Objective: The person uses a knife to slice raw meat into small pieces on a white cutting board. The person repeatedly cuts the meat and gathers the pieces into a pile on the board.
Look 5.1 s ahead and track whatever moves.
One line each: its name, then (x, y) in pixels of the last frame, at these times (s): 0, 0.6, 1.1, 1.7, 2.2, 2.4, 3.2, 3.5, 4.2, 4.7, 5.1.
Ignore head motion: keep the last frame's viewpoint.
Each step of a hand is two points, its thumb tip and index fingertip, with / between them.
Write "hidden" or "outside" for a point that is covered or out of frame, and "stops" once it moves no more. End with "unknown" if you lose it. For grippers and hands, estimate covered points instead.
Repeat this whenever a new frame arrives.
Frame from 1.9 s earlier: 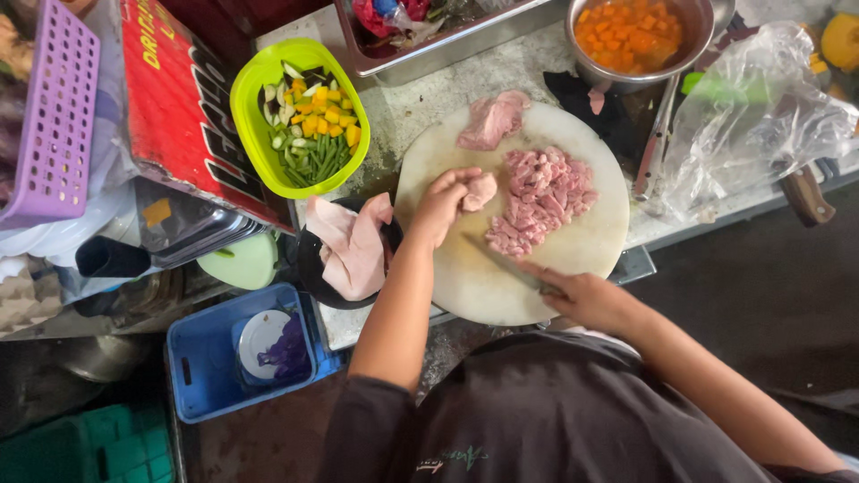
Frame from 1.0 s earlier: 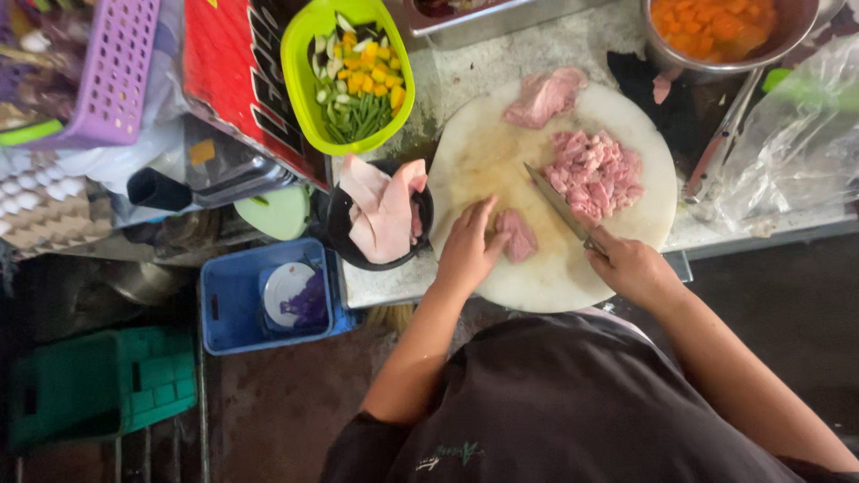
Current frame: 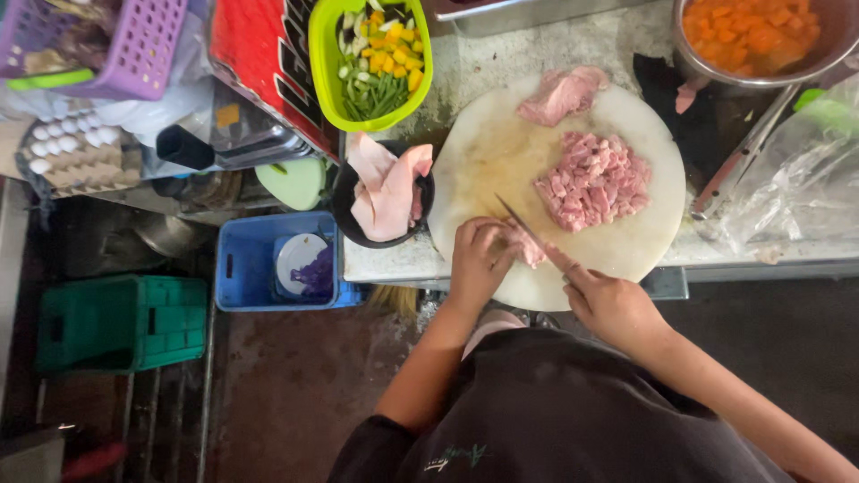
kitchen knife: (532, 237) (503, 229) (512, 242) (559, 240) (549, 227) (532, 241) (521, 238) (523, 249) (541, 231) (491, 217) (512, 254)
small piece of raw meat: (525, 246) (507, 238) (500, 233) (506, 247) (498, 227) (502, 228) (501, 231) (507, 228) (503, 230) (492, 218) (503, 235)
left hand: (517, 250)/(503, 233) (504, 245)/(492, 230) (502, 250)/(492, 234) (495, 253)/(499, 228) (482, 243)/(484, 230) (497, 250)/(490, 227) (506, 232)/(497, 224) (503, 235)/(495, 230) (499, 236)/(494, 227) (497, 238)/(491, 235) (496, 245)/(491, 239)
right hand: (569, 294)/(558, 246) (535, 282)/(519, 234) (533, 284)/(519, 238) (581, 297)/(582, 248) (567, 289)/(568, 244) (556, 296)/(543, 242) (542, 289)/(536, 239) (548, 309)/(540, 255) (557, 291)/(559, 240) (523, 275)/(513, 226) (540, 312)/(531, 257)

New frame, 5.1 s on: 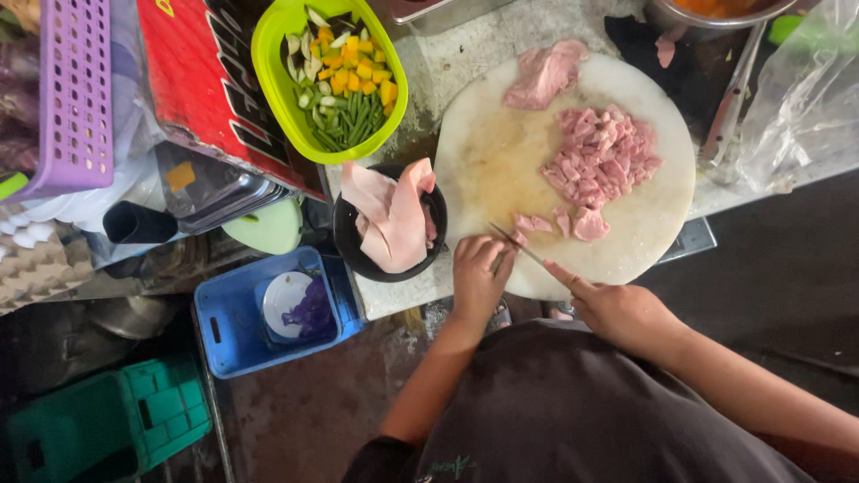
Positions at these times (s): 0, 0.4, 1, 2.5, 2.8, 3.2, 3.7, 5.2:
kitchen knife: (530, 255) (546, 229) (665, 210) (559, 212) (558, 212) (521, 251) (504, 235) (519, 237)
small piece of raw meat: (517, 239) (588, 226) (597, 243) (531, 224) (512, 245) (512, 244) (514, 243) (504, 227)
left hand: (512, 252)/(507, 247) (514, 255)/(515, 248) (598, 251)/(598, 234) (510, 228)/(517, 214) (503, 255)/(501, 232) (513, 257)/(494, 243) (510, 255)/(496, 241) (505, 243)/(496, 234)
right hand: (575, 307)/(551, 254) (572, 271)/(561, 222) (669, 266)/(682, 202) (582, 257)/(576, 205) (582, 261)/(571, 209) (568, 304)/(544, 254) (553, 287)/(529, 239) (566, 285)/(537, 239)

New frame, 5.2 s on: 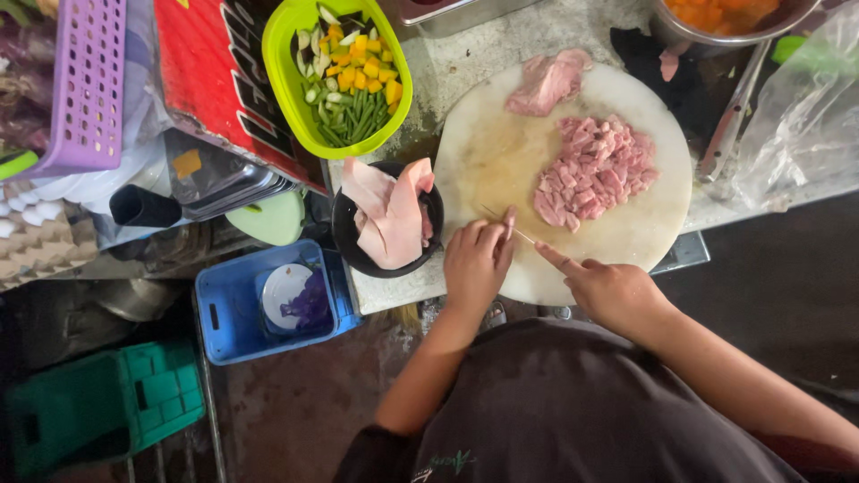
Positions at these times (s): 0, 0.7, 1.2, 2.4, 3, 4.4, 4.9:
kitchen knife: (523, 236) (516, 224) (518, 243) (578, 217) (627, 230) (490, 230) (512, 256)
small piece of raw meat: (509, 225) (503, 240) (505, 233) (521, 217) (553, 207) (494, 233) (498, 245)
left hand: (509, 242)/(500, 232) (509, 242)/(504, 231) (501, 244)/(498, 241) (529, 236)/(522, 233) (549, 206)/(540, 193) (502, 252)/(495, 250) (499, 259)/(492, 255)
right hand: (568, 287)/(542, 239) (552, 261)/(528, 217) (573, 291)/(537, 247) (597, 259)/(593, 210) (640, 279)/(642, 222) (536, 273)/(508, 234) (560, 303)/(528, 257)

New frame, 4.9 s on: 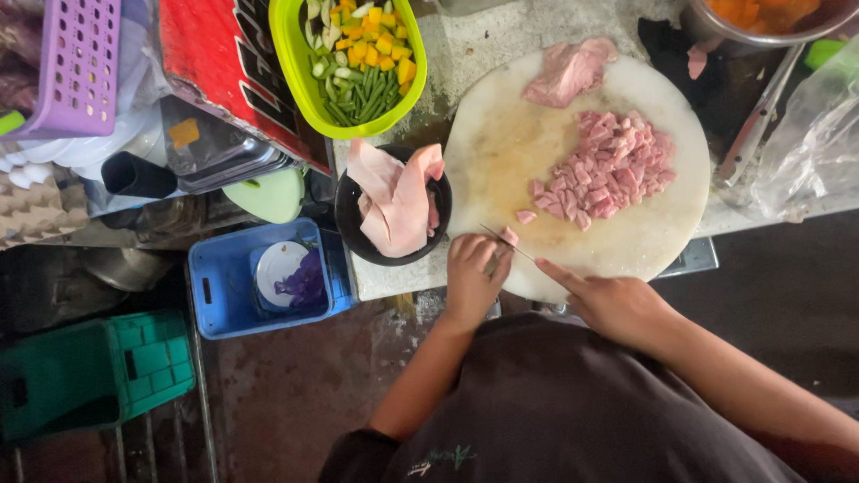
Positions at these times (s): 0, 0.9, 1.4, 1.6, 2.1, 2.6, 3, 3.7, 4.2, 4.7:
kitchen knife: (521, 251) (649, 210) (726, 231) (736, 213) (717, 180) (713, 169) (726, 156) (708, 168) (689, 167) (690, 160)
large piece of raw meat: (569, 72) (569, 72) (569, 72) (569, 72) (569, 72) (594, 75) (578, 55) (524, 194) (533, 202) (543, 231)
pile of diced raw meat: (605, 168) (597, 170) (603, 166) (610, 168) (622, 161) (613, 157) stops
left hand: (508, 254)/(501, 249) (553, 218)/(540, 181) (593, 174)/(595, 139) (602, 198)/(605, 145) (607, 200)/(596, 146) (594, 104)/(575, 73) (591, 54)/(570, 53) (525, 226)/(498, 198) (521, 203)/(516, 187) (543, 234)/(519, 194)
right hand: (568, 302)/(538, 253) (659, 269)/(671, 211) (721, 283)/(747, 227) (732, 269)/(757, 214) (718, 233)/(736, 179) (720, 229)/(731, 179) (728, 218)/(744, 165) (712, 225)/(725, 170) (696, 226)/(705, 172) (699, 221)/(709, 167)

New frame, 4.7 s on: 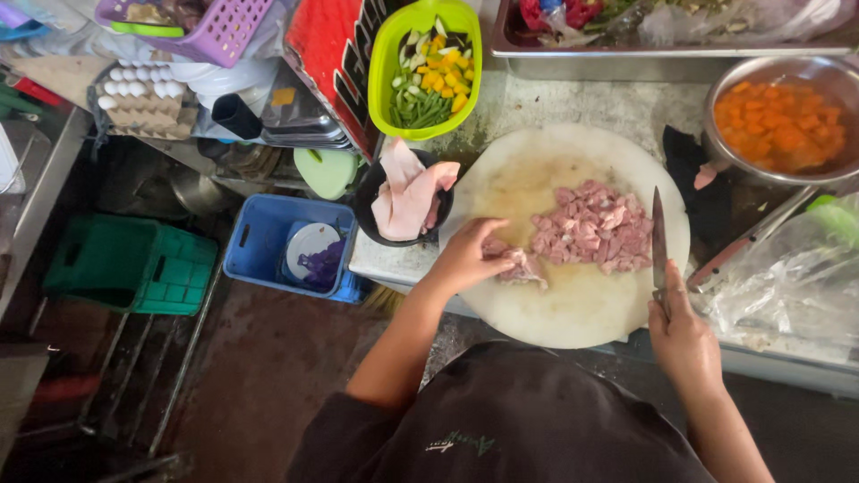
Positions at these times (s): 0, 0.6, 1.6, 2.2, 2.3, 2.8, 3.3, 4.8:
kitchen knife: (659, 250) (658, 249) (482, 230) (482, 231) (505, 265) (521, 277) (566, 236) (513, 274)
large piece of raw meat: (514, 264) (507, 262) (487, 246) (476, 259) (475, 262) (478, 262) (486, 257) (501, 253)
rounded chunk of raw meat: hidden hidden hidden (493, 215) (504, 230) (511, 229) (545, 157) (545, 157)
left hand: (510, 262)/(502, 220) (490, 259)/(478, 241) (473, 262)/(471, 248) (467, 261)/(465, 249) (467, 257)/(463, 248) (471, 263)/(463, 251) (473, 254)/(469, 246) (502, 274)/(498, 262)
right hand: (651, 307)/(674, 262) (649, 306)/(672, 261) (515, 281)/(501, 241) (506, 283)/(503, 246) (525, 313)/(526, 272) (543, 327)/(541, 283) (573, 277)/(561, 239) (547, 333)/(530, 282)

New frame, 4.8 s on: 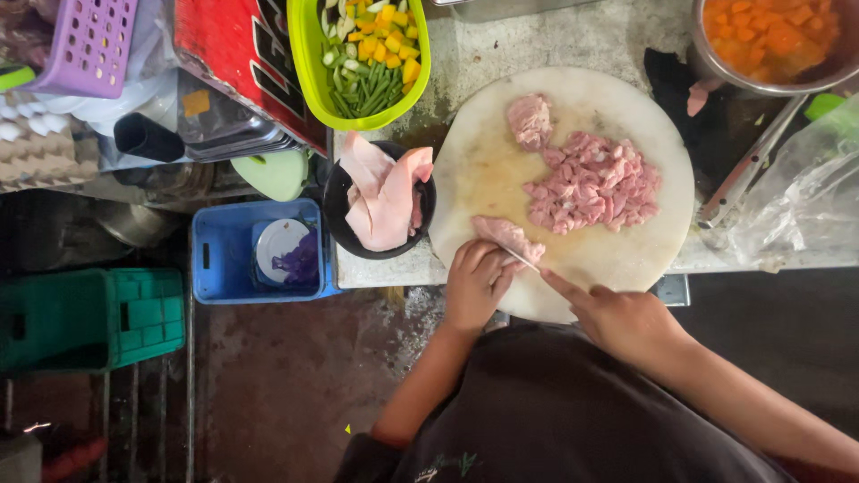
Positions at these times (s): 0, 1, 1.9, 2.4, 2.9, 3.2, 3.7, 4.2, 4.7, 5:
kitchen knife: (526, 262) (509, 237) (544, 267) (490, 242) (491, 233) (540, 235) (553, 273) (541, 283) (529, 279) (481, 247)
right hand: (578, 316)/(547, 268) (562, 281)/(536, 239) (581, 315)/(559, 266) (547, 293)/(517, 254) (542, 278)/(517, 241) (580, 283)/(564, 240) (597, 321)/(579, 276) (584, 336)/(557, 283) (570, 324)/(540, 270) (528, 292)/(508, 250)

